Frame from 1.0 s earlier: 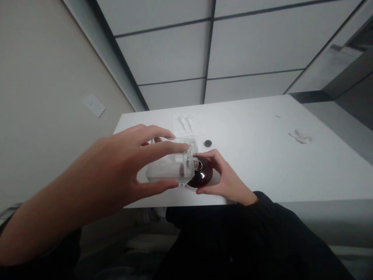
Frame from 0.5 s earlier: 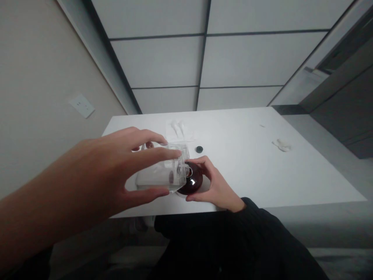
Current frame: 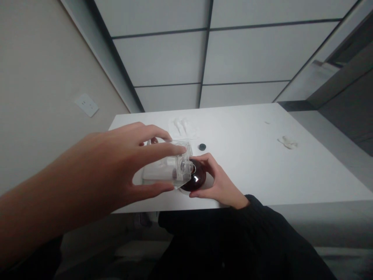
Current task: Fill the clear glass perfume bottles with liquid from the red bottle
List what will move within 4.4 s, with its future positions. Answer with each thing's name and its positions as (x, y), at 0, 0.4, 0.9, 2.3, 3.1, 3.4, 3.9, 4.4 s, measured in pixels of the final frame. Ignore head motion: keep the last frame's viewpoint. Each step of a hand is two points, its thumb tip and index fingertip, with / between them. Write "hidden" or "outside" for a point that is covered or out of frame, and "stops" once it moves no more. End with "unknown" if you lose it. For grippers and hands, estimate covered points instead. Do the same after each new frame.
clear glass perfume bottle: (166, 170) (168, 168) (169, 167) (175, 165) (179, 164) (180, 164) (182, 165) hidden
left hand: (173, 176)/(185, 152) (178, 177)/(188, 158) (179, 178)/(186, 155) (184, 181)/(195, 163) (188, 175)/(194, 162) stops

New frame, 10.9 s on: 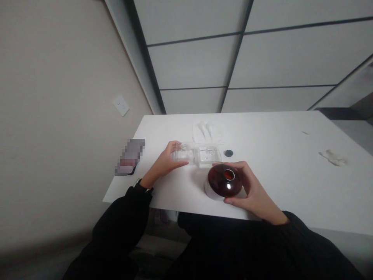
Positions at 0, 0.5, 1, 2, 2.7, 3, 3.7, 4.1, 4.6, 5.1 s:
clear glass perfume bottle: (209, 155) (209, 155) (209, 155) (209, 155) (209, 155) (209, 155) (209, 155) (209, 153) (201, 143) (192, 165)
left hand: (189, 164)/(181, 144) (126, 148)/(126, 132) (125, 148)/(125, 134) (127, 165)/(127, 143) (124, 165)/(125, 146) (128, 168)/(123, 146) (203, 169)/(207, 139) (208, 164)/(207, 142) (203, 158)/(194, 128) (190, 180)/(182, 145)
right hand: (220, 199)/(223, 167) (220, 197)/(222, 167) (218, 195)/(221, 167) (219, 195)/(222, 167) (219, 196)/(222, 166) (219, 197)/(222, 166) (220, 197)/(224, 166) (226, 197)/(227, 166) stops

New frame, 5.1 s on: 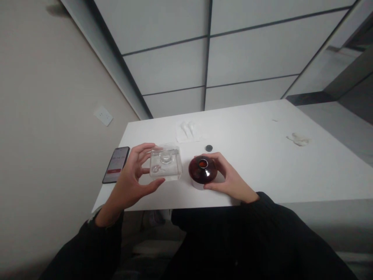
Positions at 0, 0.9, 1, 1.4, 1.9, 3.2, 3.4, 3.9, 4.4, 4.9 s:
clear glass perfume bottle: (165, 163) (171, 165) (171, 166) (173, 164) (174, 163) stops
left hand: (164, 176)/(154, 147) (170, 179)/(168, 153) (171, 179)/(169, 153) (172, 177)/(172, 151) (175, 176)/(177, 149) (175, 176)/(180, 150) stops
right hand: (199, 187)/(200, 156) (197, 187)/(194, 150) stops

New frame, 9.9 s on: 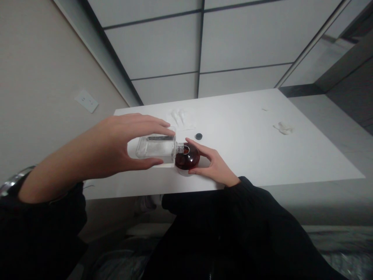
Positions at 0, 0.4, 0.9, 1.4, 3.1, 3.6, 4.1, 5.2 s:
clear glass perfume bottle: (157, 148) (158, 147) (159, 147) (160, 147) (160, 144) (161, 144) (162, 143) (170, 142)
left hand: (162, 157)/(172, 136) (164, 157)/(173, 137) (160, 153)/(171, 135) (162, 153)/(172, 136) (165, 150)/(170, 133) (165, 152)/(178, 135) (167, 154)/(175, 136) (178, 150)/(181, 140)

